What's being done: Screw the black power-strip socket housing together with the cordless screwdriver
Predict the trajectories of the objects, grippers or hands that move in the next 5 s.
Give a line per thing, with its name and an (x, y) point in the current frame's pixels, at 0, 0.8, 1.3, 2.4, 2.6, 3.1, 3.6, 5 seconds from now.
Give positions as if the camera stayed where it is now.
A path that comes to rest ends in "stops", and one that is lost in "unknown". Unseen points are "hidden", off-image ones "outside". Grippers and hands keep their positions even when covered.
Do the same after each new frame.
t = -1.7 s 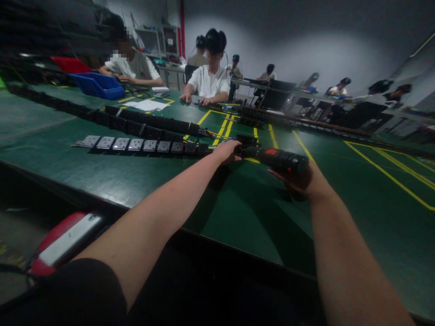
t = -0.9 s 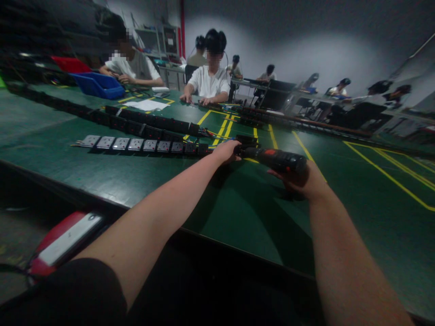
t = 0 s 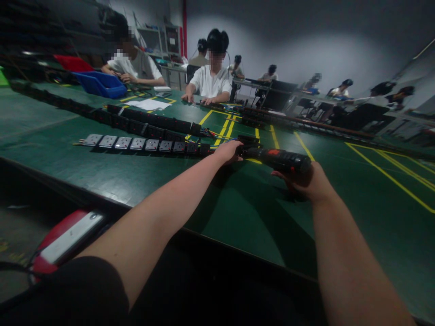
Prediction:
black and red cordless screwdriver: (285, 162) hidden hidden (273, 178) (273, 178) (272, 178) hidden (272, 178)

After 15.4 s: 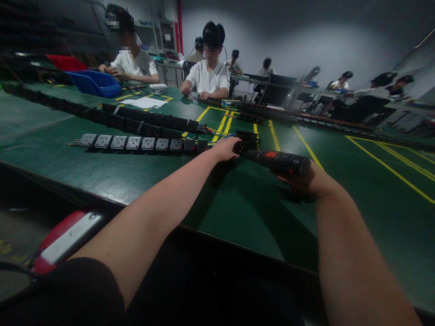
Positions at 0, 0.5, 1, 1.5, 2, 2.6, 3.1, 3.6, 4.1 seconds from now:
black and red cordless screwdriver: (284, 163) (283, 164) (288, 162) (288, 162) (295, 160) (284, 163) (287, 162) (277, 165) (286, 162)

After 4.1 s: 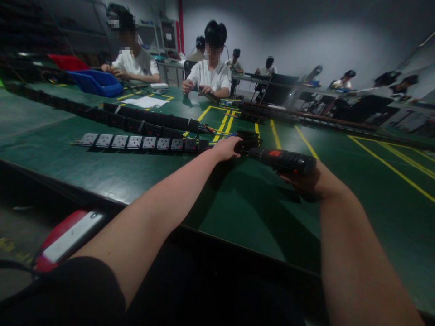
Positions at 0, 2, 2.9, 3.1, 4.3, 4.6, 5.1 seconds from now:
black and red cordless screwdriver: (288, 162) hidden (284, 164) (284, 164) (283, 165) stops

